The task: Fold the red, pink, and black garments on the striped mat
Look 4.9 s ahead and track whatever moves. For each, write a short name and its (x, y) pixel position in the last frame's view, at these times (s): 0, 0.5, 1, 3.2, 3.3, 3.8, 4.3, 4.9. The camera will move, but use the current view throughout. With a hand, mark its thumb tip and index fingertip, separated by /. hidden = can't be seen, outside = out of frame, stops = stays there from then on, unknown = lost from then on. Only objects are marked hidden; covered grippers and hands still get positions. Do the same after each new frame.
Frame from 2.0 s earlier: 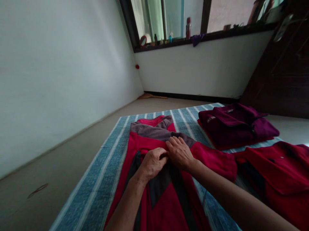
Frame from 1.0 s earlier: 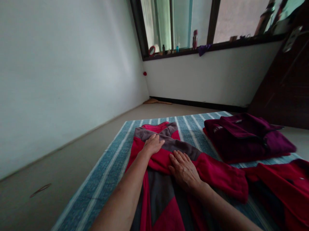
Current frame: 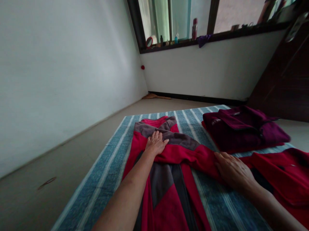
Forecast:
pink and gray fleece jacket: (163, 170) (162, 169) (162, 169) (160, 177) (161, 178) (162, 182) (160, 196) (160, 196)
left hand: (168, 139)/(161, 133) (167, 138)/(160, 133) (167, 139)/(161, 133) (157, 135)/(158, 134) (154, 132)/(157, 133) (155, 137)/(156, 129) (156, 138)/(160, 135) outside/(155, 198)
right hand: (219, 162)/(215, 159) (237, 184)/(240, 185) (226, 167)/(225, 178) unknown

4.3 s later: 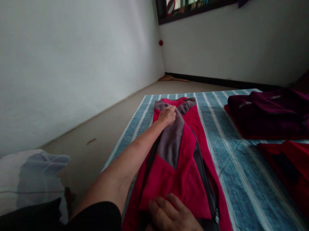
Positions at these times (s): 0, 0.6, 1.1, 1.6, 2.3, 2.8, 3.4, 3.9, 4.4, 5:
pink and gray fleece jacket: (178, 157) (178, 158) (177, 157) (178, 166) (176, 165) (178, 160) (177, 162) (178, 164) stops
left hand: (175, 114)/(178, 112) (180, 183)/(173, 158) (181, 191)/(174, 163) (180, 185)/(173, 160) (179, 176)/(172, 155) (175, 169)/(173, 154) (176, 169)/(172, 151) (181, 174)/(171, 152) (181, 175)/(173, 152) (181, 177)/(174, 153)
right hand: outside/(146, 218) (168, 133)/(171, 121) (164, 130)/(170, 121) (163, 145)/(168, 131) (189, 190)/(190, 178) (189, 186)/(194, 179) (190, 186)/(194, 180) (191, 186)/(194, 180) stops

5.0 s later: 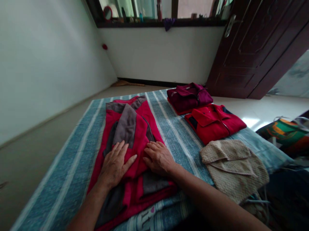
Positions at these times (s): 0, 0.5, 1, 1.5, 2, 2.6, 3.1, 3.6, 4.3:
pink and gray fleece jacket: (131, 149) (135, 152) (136, 154) (136, 154) (136, 153) (137, 155) (137, 153) (132, 156) (132, 158)
left hand: (135, 157)/(129, 144) (136, 159)/(128, 148) (136, 162)/(128, 150) stops
right hand: (143, 160)/(144, 156) (145, 162)/(142, 156) (146, 163)/(143, 157) (146, 163)/(143, 157) (147, 164)/(144, 157) (147, 166)/(145, 159) (147, 165)/(144, 158) (152, 172)/(148, 161) (181, 171)/(169, 163)

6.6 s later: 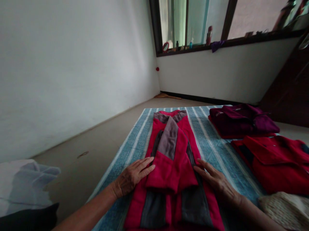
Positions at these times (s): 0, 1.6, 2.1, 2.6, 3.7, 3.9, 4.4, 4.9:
pink and gray fleece jacket: (173, 164) hidden (171, 139) stops

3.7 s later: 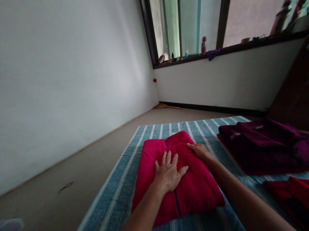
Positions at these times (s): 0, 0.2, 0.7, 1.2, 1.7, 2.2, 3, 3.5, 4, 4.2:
pink and gray fleece jacket: (174, 175) (173, 175) (172, 174) (173, 176) (173, 177) (174, 177) (173, 177) (176, 178) (178, 195) outside
left hand: (187, 166)/(177, 154) (186, 166)/(176, 154) (175, 165)/(175, 155) (169, 160)/(160, 153) (169, 159)/(160, 152) (170, 152)/(163, 150) (156, 144)/(153, 139) (153, 152)/(151, 154) (116, 211)/(121, 184) outside
right hand: (186, 144)/(185, 146) (184, 146)/(185, 139) (174, 161)/(176, 156) (175, 166)/(176, 157) (175, 166)/(176, 157) (176, 165)/(177, 156) (178, 156)/(178, 151) (186, 144)/(189, 145) (242, 200)/(227, 178) outside

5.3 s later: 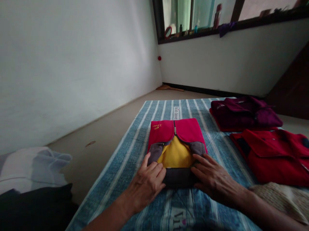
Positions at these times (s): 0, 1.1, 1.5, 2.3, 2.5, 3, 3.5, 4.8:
left hand: (166, 183)/(167, 172) (163, 171)/(159, 173) (162, 168)/(159, 171) (148, 173)/(143, 162) (147, 167)/(149, 166) (144, 168)/(141, 167) (153, 161)/(152, 160) (182, 173)/(185, 171)
right hand: (196, 183)/(191, 174) (201, 170)/(205, 174) (195, 172)/(194, 165) (195, 181)/(186, 174) (193, 181)/(183, 172) (169, 182)/(167, 181) (166, 185)/(167, 186) (202, 176)/(192, 172)

